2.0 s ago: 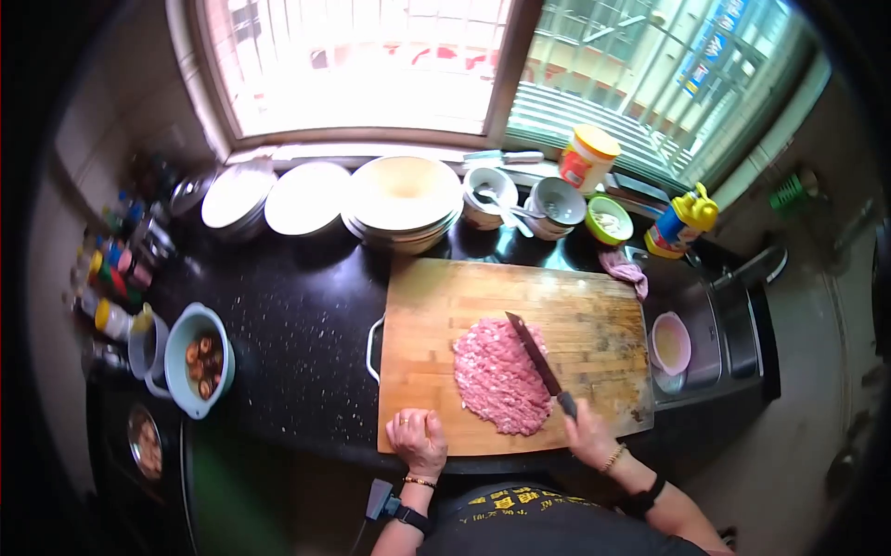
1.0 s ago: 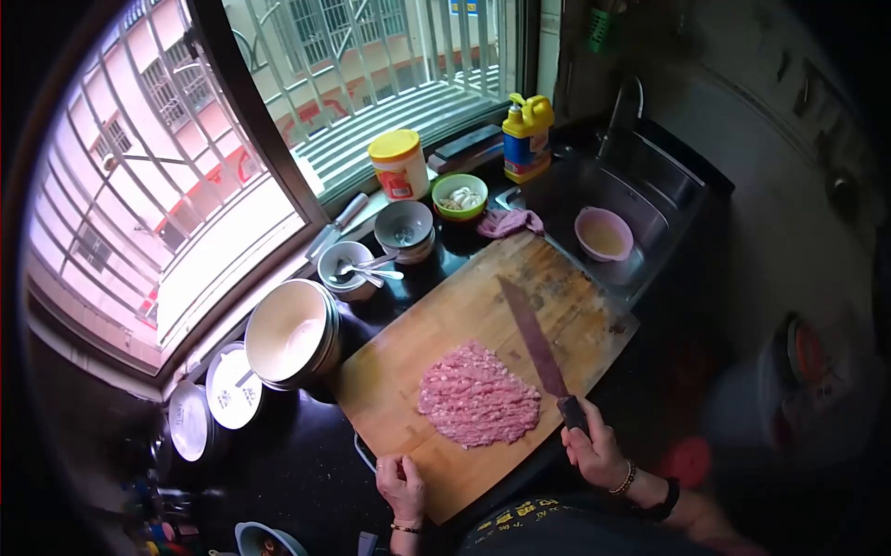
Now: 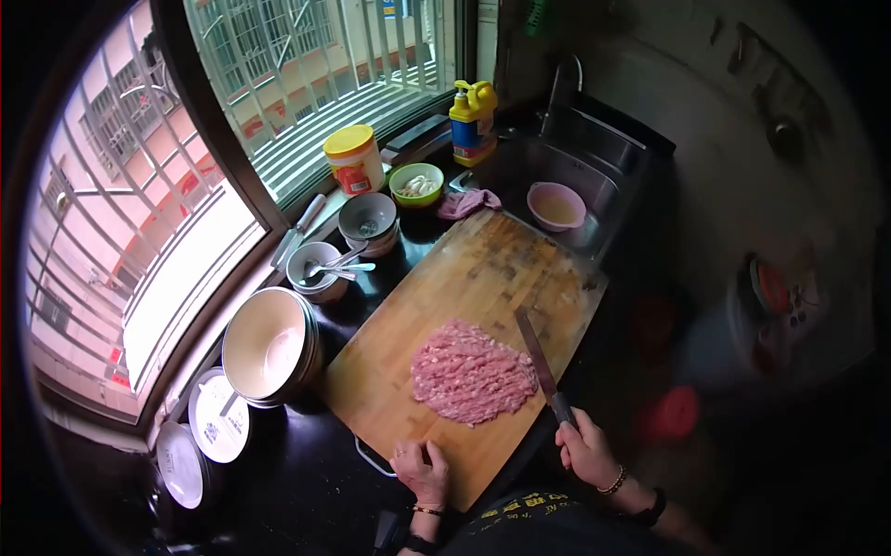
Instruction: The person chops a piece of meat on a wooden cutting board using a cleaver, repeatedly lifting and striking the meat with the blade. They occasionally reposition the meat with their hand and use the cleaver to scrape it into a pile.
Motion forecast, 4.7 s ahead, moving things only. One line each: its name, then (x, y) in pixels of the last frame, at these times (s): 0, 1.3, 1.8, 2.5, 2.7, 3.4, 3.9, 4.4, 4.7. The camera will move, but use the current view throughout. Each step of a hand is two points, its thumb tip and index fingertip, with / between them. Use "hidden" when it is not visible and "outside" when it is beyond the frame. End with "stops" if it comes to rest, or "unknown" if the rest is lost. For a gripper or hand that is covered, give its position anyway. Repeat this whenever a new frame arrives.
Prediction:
dark-handled cleaver: (539, 361) (540, 368) (539, 368) (532, 362) (539, 336) (533, 330) (538, 328) (476, 360) (471, 358)
right hand: (563, 426)/(556, 422) (558, 424)/(561, 408) (555, 422)/(557, 410) (552, 417)/(551, 402) (556, 425)/(555, 410) (554, 426)/(547, 414) (529, 420)/(523, 410) (510, 408)/(505, 416) (499, 412)/(497, 414)

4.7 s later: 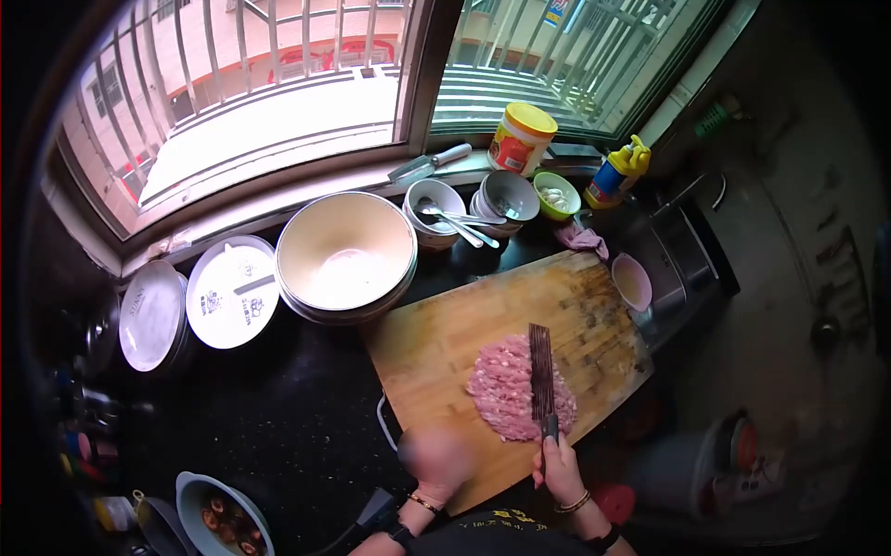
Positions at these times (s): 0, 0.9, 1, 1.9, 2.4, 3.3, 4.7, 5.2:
dark-handled cleaver: (543, 379) (525, 378) (591, 351) (504, 401) (504, 399) (494, 457) (557, 350) (524, 429)
pile of pink minced meat: (517, 388) (517, 388) (517, 388) (517, 388) (517, 388) (517, 388) (526, 372) (516, 370)
left hand: (465, 441)/(460, 442) (463, 443)/(457, 445) (464, 442)/(459, 443) (464, 442)/(459, 443) (463, 441)/(458, 443) (433, 440)/(433, 435) (485, 478)/(478, 473) (497, 543)/(492, 538)
right hand: (546, 440)/(536, 439) (550, 444)/(538, 447) (584, 456)/(568, 442) (523, 463)/(519, 467) (533, 465)/(522, 466) (544, 489)/(539, 479) (599, 348)/(597, 360) (566, 420)/(558, 422)

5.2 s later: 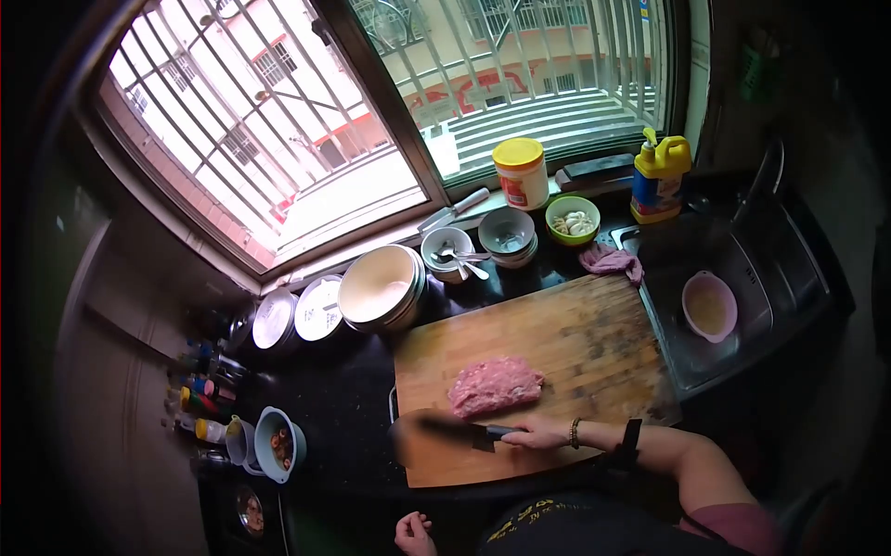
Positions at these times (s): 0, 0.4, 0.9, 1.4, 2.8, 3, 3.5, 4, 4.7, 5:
dark-handled cleaver: (462, 432) (474, 397) (519, 351) (525, 377) (526, 350) (504, 381) (508, 365) (531, 348) (488, 355) (479, 386)
left hand: (414, 516)/(418, 513) (404, 477)/(406, 476) (415, 449)/(415, 449) stops
right hand: (504, 439)/(514, 443) (521, 448)/(526, 431) (536, 441)/(546, 404) (547, 434)/(553, 402) (534, 442)/(544, 407) (533, 437)/(534, 407) (530, 433)/(534, 401) (527, 444)/(533, 409) (513, 448)/(518, 414) (510, 445)/(512, 417)

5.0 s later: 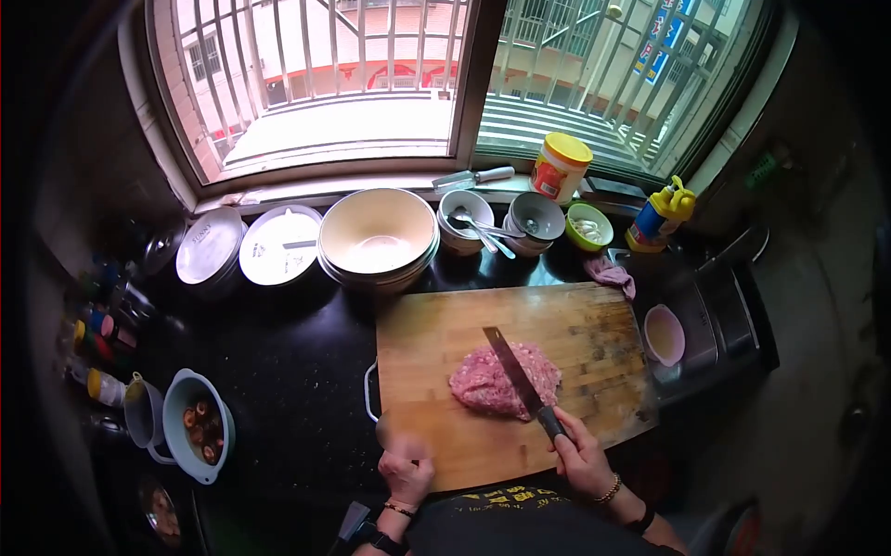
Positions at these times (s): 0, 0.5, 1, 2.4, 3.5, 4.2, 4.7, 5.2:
dark-handled cleaver: (518, 375) (514, 365) (521, 350) (475, 393) (459, 414) (525, 361) (526, 360) (567, 315)
left hand: (421, 443)/(420, 444) (422, 444)/(421, 445) (421, 443)/(421, 444) (421, 442)/(420, 443) (421, 442)/(420, 443) (442, 451)/(436, 452) stops
right hand: (557, 441)/(556, 410) (555, 446)/(557, 411) (556, 446)/(557, 410) (522, 457)/(523, 443) (512, 463)/(516, 452) (579, 386)/(580, 382) (586, 380)/(586, 373) (612, 379)/(601, 374)

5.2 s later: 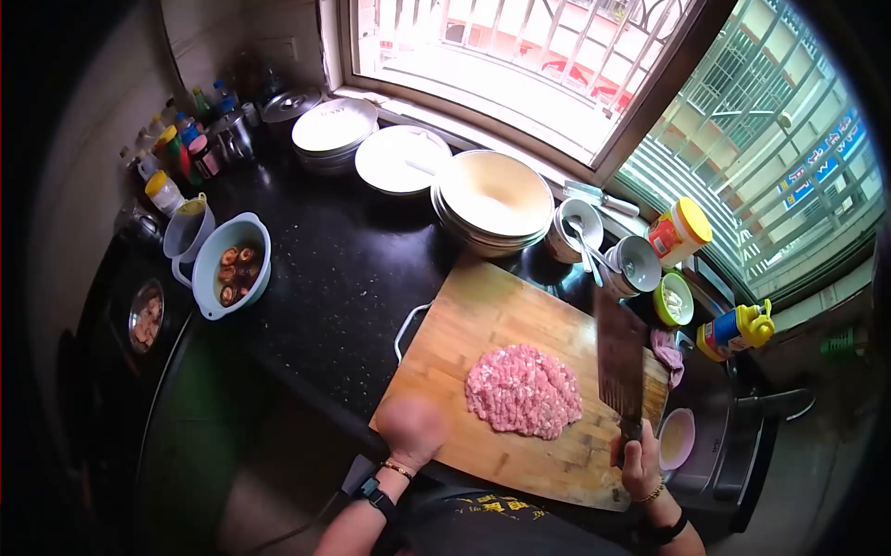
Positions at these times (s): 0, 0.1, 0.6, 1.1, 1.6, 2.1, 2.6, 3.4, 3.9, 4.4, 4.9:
dark-handled cleaver: (621, 361) (595, 378) (552, 386) (582, 361) (598, 372) (532, 386) (544, 362) (511, 374) (496, 385) (485, 392) (467, 396)
right hand: (623, 440)/(615, 432) (598, 440)/(598, 433) (582, 442)/(581, 438) (607, 431)/(592, 433) (580, 441)/(577, 440) (558, 442)/(559, 449) (562, 443)/(558, 447) (537, 454)/(533, 453) (519, 456)/(521, 449) (517, 453)/(518, 454) (492, 454)/(493, 452)

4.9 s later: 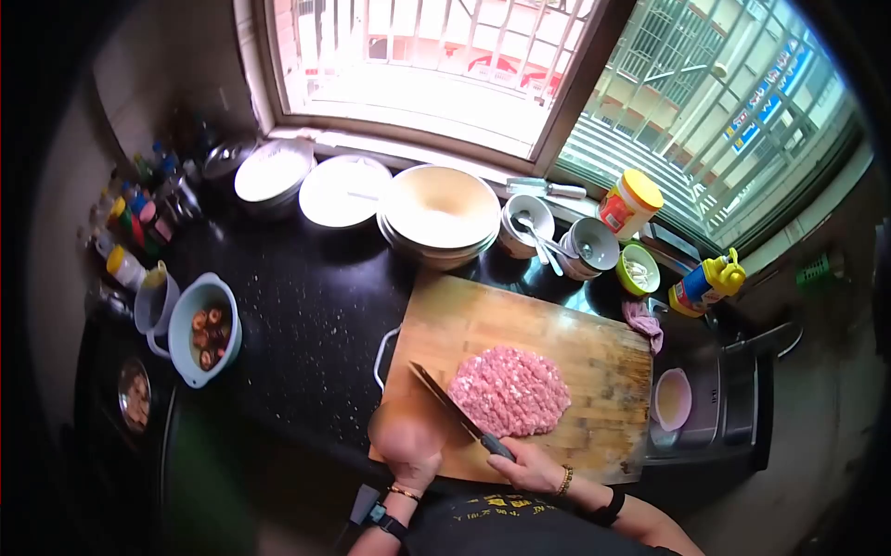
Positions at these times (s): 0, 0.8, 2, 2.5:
dark-handled cleaver: (454, 409) (533, 410) (508, 389) (522, 440)
pile of pink minced meat: (510, 392) (528, 394) (496, 394) (514, 402)
left hand: (429, 432)/(425, 430) (428, 433)/(426, 431) (433, 436)/(429, 437) (396, 385)/(394, 383)
right hand: (491, 459)/(492, 456) (560, 467)/(558, 472) (513, 446)/(535, 429) (524, 506)/(541, 494)

